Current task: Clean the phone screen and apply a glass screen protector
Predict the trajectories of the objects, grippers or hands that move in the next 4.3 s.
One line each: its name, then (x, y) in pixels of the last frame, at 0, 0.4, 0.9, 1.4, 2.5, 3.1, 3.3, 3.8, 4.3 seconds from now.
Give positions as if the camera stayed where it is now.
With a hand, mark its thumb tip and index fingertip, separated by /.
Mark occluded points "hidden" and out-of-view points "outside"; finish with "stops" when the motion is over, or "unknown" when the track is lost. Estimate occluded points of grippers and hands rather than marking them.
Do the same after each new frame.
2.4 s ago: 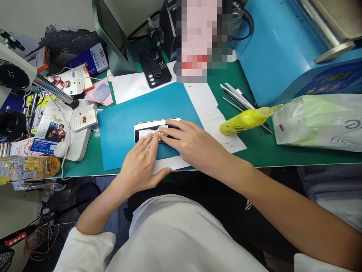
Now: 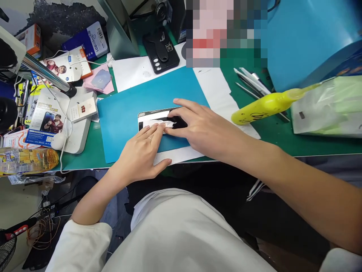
white cleaning wipe: (157, 124) (157, 124) (158, 125) (159, 124) (170, 129) (180, 119) (193, 126) (188, 142) (185, 144)
left hand: (170, 158)/(168, 124) (166, 153)/(167, 124) (159, 151)/(167, 124) (164, 153)/(169, 125) (169, 131)/(169, 125) (173, 127)/(177, 102) (186, 131)/(195, 122) (182, 145)/(189, 135) (179, 147)/(183, 143)
right hand: (180, 125)/(164, 130) (180, 125)/(164, 129) (176, 124)/(162, 130) (183, 124)/(168, 128) (184, 130)/(186, 130) (193, 123)/(190, 112) (195, 131)/(198, 112) (189, 148)/(184, 139) (191, 146)/(188, 148)

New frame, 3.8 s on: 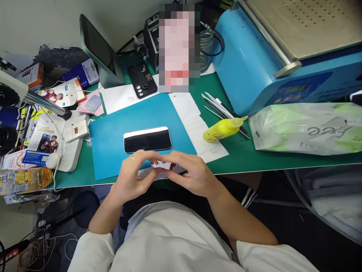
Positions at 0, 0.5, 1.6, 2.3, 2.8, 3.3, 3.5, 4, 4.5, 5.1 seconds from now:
white cleaning wipe: (162, 164) (161, 164) (154, 152) (146, 146) (155, 136) (153, 137) (153, 137) (156, 130) (130, 137) (136, 148)
left hand: (157, 166)/(160, 158) (157, 167)/(160, 163) (145, 147)/(146, 151) (134, 137)/(134, 129) (171, 159)/(165, 138) unknown
right hand: (164, 168)/(157, 162) (166, 166)/(163, 168) (159, 153)/(157, 142) (156, 147)/(151, 139) unknown

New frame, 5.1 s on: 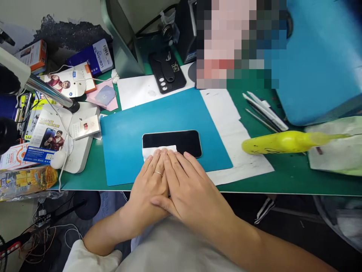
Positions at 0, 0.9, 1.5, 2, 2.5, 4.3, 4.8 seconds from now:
white cleaning wipe: (159, 152) (146, 136) (174, 125) (162, 137) (161, 151) (185, 143) (179, 137)
left hand: (175, 185)/(177, 156) (159, 164)/(166, 139) (183, 155)/(189, 130) (182, 170)/(184, 141) (173, 168)/(176, 141) (203, 150)/(195, 136) (193, 161)/(196, 135)
right hand: (145, 196)/(162, 155) (132, 167)/(146, 135) (157, 149)/(167, 125) (150, 172)/(158, 141) (146, 174)/(153, 143) (165, 159)/(162, 132) (163, 164)/(161, 138)

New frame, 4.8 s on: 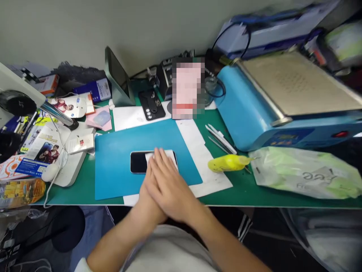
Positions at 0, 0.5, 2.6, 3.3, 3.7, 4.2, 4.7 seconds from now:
white cleaning wipe: (161, 158) (156, 156) (155, 159) (127, 168) (119, 167) (121, 167) (124, 171)
right hand: (148, 180)/(147, 158) (144, 182)/(145, 159) (142, 186)/(143, 160) (133, 169)/(133, 159) (125, 178)/(133, 159) (130, 176)/(131, 155) (138, 176)/(136, 162)

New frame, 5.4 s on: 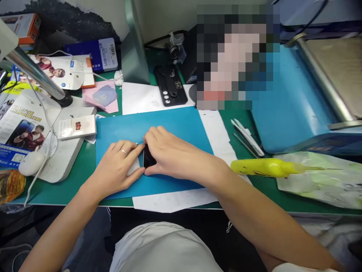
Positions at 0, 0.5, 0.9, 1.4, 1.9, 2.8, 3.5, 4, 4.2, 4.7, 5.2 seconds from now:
white cleaning wipe: (134, 165) (132, 166) (132, 167) (129, 171) (131, 171) (165, 171) (158, 173) (160, 166) (171, 146) (161, 157) (156, 163)
glass screen protector: hidden hidden hidden (165, 156) (168, 148) (173, 130) stops
left hand: (141, 168)/(144, 147) (135, 161)/(145, 145) (133, 162)/(145, 147) (135, 167)/(142, 151) (128, 161)/(141, 147) (156, 176)/(156, 178) (156, 172)/(155, 168) (149, 154)/(149, 147) (162, 170)/(171, 155) (164, 180)/(165, 159) (158, 188)/(169, 161)
right hand: (145, 170)/(146, 153) (144, 167)/(143, 150) (146, 167)/(145, 153) (146, 170)/(144, 155) (140, 158)/(145, 153) (163, 190)/(162, 173) (171, 177)/(178, 189) (169, 164)/(169, 162) (168, 171)/(164, 161) (162, 194)/(152, 182) (199, 175)/(198, 160)

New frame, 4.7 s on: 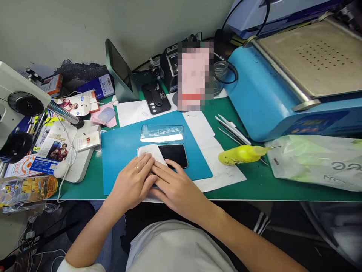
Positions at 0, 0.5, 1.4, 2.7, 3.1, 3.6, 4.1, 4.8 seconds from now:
white cleaning wipe: (151, 156) (146, 161) (140, 156) (153, 158) (172, 156) (143, 159) (135, 165) (135, 164)
yellow needle-tip squeeze bottle: (242, 154) (242, 154) (242, 154) (242, 154) (242, 154) (230, 154) (179, 159) (179, 158)
left hand: (154, 174)/(156, 157) (149, 180)/(155, 158) (165, 186)/(161, 155) (180, 186)/(164, 150) (210, 190)/(184, 146) (167, 177)/(150, 151) (150, 178)/(142, 154) (151, 177)/(143, 153)
right hand: (152, 184)/(145, 176) (182, 168)/(178, 155) (177, 170)/(179, 147) (176, 170)/(182, 148) (249, 186)/(269, 173) (215, 159)/(222, 146) (174, 166)/(170, 152) (176, 162)/(169, 150)

